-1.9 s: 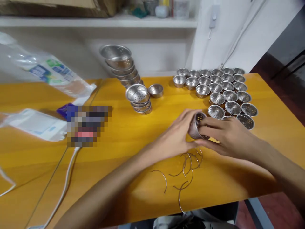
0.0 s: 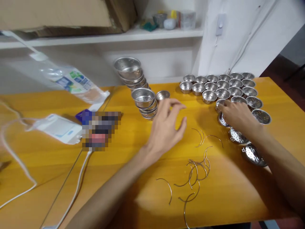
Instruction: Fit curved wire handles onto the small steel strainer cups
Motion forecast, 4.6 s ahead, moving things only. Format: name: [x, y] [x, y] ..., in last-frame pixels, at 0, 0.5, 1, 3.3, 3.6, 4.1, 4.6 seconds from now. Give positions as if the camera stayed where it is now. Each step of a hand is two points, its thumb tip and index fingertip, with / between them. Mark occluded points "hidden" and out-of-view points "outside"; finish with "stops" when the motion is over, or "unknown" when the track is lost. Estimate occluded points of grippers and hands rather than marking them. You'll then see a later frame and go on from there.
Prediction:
steel strainer cup: [224, 119] [209, 125] [194, 123] [133, 93] [133, 93] [133, 93] hidden
steel strainer cup: [221, 104] [221, 104] [221, 104] [212, 111] [189, 120] [173, 102] [135, 86]
left hand: [182, 116]/[186, 107] [201, 137]/[206, 115] [197, 134]/[196, 111] [184, 116]/[182, 99] [196, 130]/[197, 109] [183, 116]/[171, 94] [150, 93]/[138, 87]
right hand: [228, 110]/[222, 108] [208, 118]/[202, 114] [204, 115]/[200, 114] [214, 114]/[216, 118] [189, 117]/[201, 125] [222, 90]/[228, 115] [208, 103]/[207, 100]

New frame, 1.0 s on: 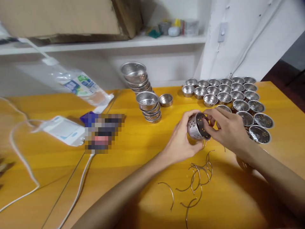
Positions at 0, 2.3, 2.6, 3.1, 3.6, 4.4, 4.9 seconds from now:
steel strainer cup: [198, 126] [140, 97] [140, 97] [140, 97] hidden hidden hidden
steel strainer cup: [223, 111] [215, 115] [193, 124] [177, 106] [141, 89] stops
steel strainer cup: [210, 100] [210, 100] [210, 100] [210, 100] [210, 100] [192, 123] [191, 123]
left hand: [200, 138]/[200, 114] [188, 119]/[186, 102] [200, 134]/[201, 113] [187, 119]/[176, 97] [155, 96]/[143, 90] [204, 133]/[204, 109] [198, 137]/[199, 111]
right hand: [208, 118]/[204, 117] [217, 117]/[218, 122] [193, 120]/[205, 129] [226, 95]/[232, 119] [211, 106]/[210, 104] [193, 117]/[208, 127] [194, 116]/[209, 125]

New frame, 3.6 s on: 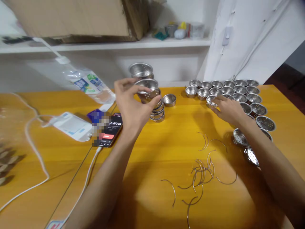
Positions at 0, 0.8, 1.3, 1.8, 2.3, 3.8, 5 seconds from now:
steel strainer cup: [213, 101] [196, 122] [195, 123] [193, 118] [176, 93] [173, 103] [173, 103]
steel strainer cup: [252, 156] [252, 156] [252, 156] [252, 156] hidden [256, 153] [197, 125]
bunch of curved wire handles: [202, 174] [202, 174] [202, 174] [202, 174] [202, 174] [212, 158] [209, 158]
left hand: [160, 96]/[149, 90] [206, 133]/[207, 110] [200, 136]/[203, 112] [195, 126]/[188, 116] [193, 130]/[196, 125] [218, 174]/[221, 147] [196, 123]/[207, 105]
right hand: [214, 107]/[212, 105] [197, 117]/[211, 127] [198, 116]/[212, 125] [202, 142]/[210, 147] [185, 92]/[181, 96] [257, 154]/[252, 149] [197, 118]/[203, 125]

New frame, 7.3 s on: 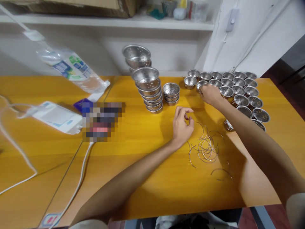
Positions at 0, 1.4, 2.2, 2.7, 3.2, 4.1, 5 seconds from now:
steel strainer cup: [202, 87] [177, 121] [167, 115] [167, 115] [167, 115] hidden hidden
steel strainer cup: [244, 113] [244, 113] [216, 120] [208, 119] [206, 117] [165, 113] [170, 113]
steel strainer cup: [240, 101] [240, 101] [240, 101] [240, 101] [240, 101] [241, 100] [220, 104]
left hand: [188, 119]/[191, 112] [180, 127]/[176, 115] [213, 138]/[219, 112] [202, 126]/[217, 113] [202, 129]/[213, 109] [173, 118]/[168, 118] [215, 126]/[216, 100]
right hand: [203, 93]/[202, 90] [210, 138]/[213, 144] [220, 132]/[219, 131] [208, 128]/[213, 127] [226, 109]/[231, 121] [241, 101]/[240, 102] [224, 115]/[228, 112]

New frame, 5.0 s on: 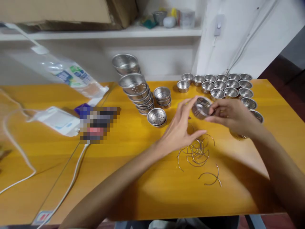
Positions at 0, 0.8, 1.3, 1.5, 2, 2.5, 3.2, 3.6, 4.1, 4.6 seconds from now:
steel strainer cup: [202, 107] [192, 119] [177, 108] [175, 108] [172, 110] [172, 110] hidden hidden hidden hidden
steel strainer cup: [233, 116] [233, 116] [233, 116] [229, 116] [219, 115] [193, 113] [175, 107] [175, 107] [171, 107] [171, 107]
steel strainer cup: [217, 94] [217, 94] [217, 94] [217, 94] [217, 94] [217, 94] [217, 94] [216, 95] [197, 114] [192, 114]
left hand: [201, 130]/[198, 103] [193, 124]/[202, 105] [179, 116]/[181, 118] [177, 117]/[180, 120] [203, 128]/[206, 109] [193, 120]/[196, 100] [177, 112]/[175, 112] [179, 114]/[178, 107] [193, 124]/[197, 102] [187, 120]/[195, 102]
right hand: [206, 119]/[213, 115] [203, 101]/[219, 117] [189, 149]/[196, 154] [210, 121]/[210, 125] [222, 107]/[221, 112] [196, 115]/[206, 125] [187, 151]/[196, 153] [218, 105]/[216, 99] [198, 114]/[198, 105] [196, 116]/[194, 118]

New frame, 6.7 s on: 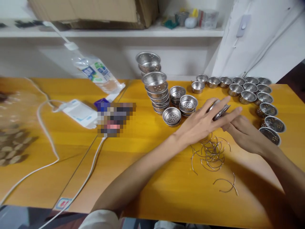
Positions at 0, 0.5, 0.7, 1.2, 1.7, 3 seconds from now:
steel strainer cup: [219, 111] [212, 113] [197, 97] [183, 85] [177, 87] [179, 87]
steel strainer cup: [198, 87] [198, 87] [198, 87] [198, 87] [198, 87] [215, 112]
left hand: [208, 116]/[233, 110] [216, 120]/[221, 109] [204, 103]/[200, 97] [186, 91]/[191, 83] [182, 91]/[189, 91] [214, 121]/[219, 110]
right hand: [217, 120]/[221, 133] [221, 116]/[226, 129] [251, 99]/[249, 122] [207, 135]/[213, 136] [206, 91]/[203, 90] [226, 110]/[233, 123]

